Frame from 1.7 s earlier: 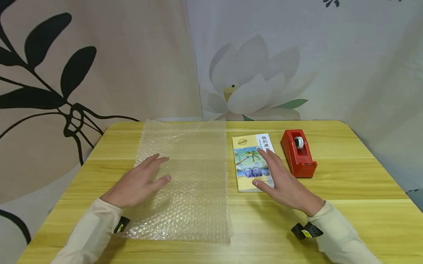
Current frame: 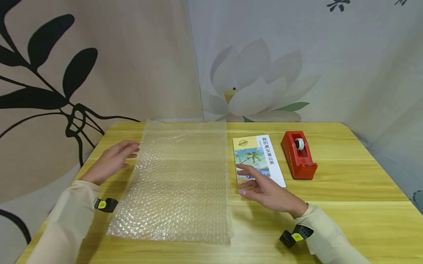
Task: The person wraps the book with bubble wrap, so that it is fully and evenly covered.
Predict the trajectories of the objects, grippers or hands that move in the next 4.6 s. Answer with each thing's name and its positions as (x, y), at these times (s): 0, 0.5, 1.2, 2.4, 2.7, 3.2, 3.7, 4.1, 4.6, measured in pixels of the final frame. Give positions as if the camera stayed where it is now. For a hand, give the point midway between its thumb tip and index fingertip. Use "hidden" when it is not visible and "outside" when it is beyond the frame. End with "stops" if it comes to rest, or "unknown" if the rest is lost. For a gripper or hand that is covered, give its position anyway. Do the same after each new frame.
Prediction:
left hand: (135, 143) (133, 144) (136, 146) (136, 153) (133, 156) (130, 161) (127, 167) (125, 171) (120, 178)
right hand: (233, 177) (227, 183) (220, 189) (218, 191) (221, 192) (224, 189) (225, 187) (224, 186) (224, 183)

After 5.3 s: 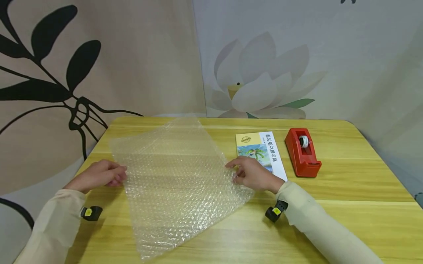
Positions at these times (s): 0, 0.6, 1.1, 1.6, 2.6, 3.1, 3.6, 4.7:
left hand: (123, 174) (129, 163) (155, 155) (175, 142) (215, 136) (229, 138) (240, 140) (242, 146)
right hand: (225, 174) (229, 167) (244, 159) (255, 156) (267, 159) (268, 161) stops

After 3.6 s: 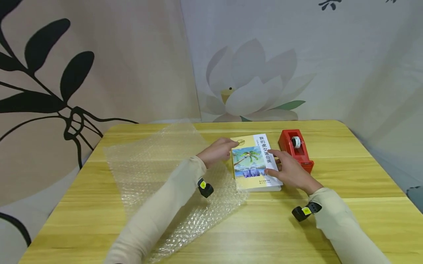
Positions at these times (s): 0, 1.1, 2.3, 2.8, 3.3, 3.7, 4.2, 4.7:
yellow illustrated paperback book: (254, 162) (256, 163) (257, 159) (255, 153) (253, 152) (251, 152) (244, 153) (238, 155)
left hand: (234, 143) (236, 148) (239, 149) (238, 143) (234, 145) (233, 144) (227, 146) (219, 150)
right hand: (263, 161) (263, 164) (260, 160) (259, 154) (258, 153) (257, 152) (251, 153) (244, 155)

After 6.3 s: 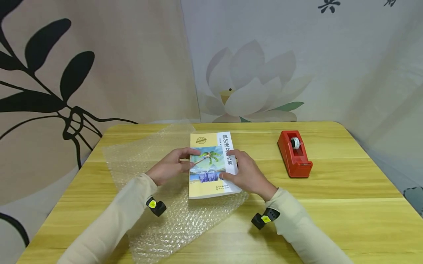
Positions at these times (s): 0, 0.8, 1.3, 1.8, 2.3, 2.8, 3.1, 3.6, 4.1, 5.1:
yellow illustrated paperback book: (213, 164) (201, 165) (195, 167) (187, 167) (183, 168) (176, 169) (172, 168) stops
left hand: (194, 158) (183, 160) (177, 162) (171, 162) (166, 163) (160, 164) (157, 162) stops
right hand: (220, 164) (209, 166) (204, 171) (197, 173) (193, 175) (185, 175) (181, 176) (177, 176) stops

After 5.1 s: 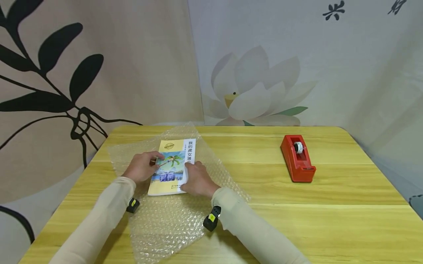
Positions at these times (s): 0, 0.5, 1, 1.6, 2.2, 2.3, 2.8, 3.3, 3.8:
left hand: (158, 162) (162, 167) (163, 168) (162, 169) (163, 169) (163, 169) (163, 168) (161, 172) (159, 173)
right hand: (179, 179) (179, 177) (177, 176) (161, 207) (165, 236) (166, 237) (167, 240) (167, 234) (165, 228)

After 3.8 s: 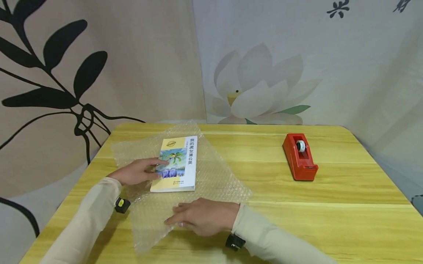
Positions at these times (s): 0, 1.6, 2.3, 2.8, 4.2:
clear bubble wrap sheet: (178, 183) (175, 165) stops
left hand: (162, 170) (146, 163) (150, 154) (152, 167) (155, 167)
right hand: (168, 224) (178, 160) (184, 158) (183, 159) (172, 177)

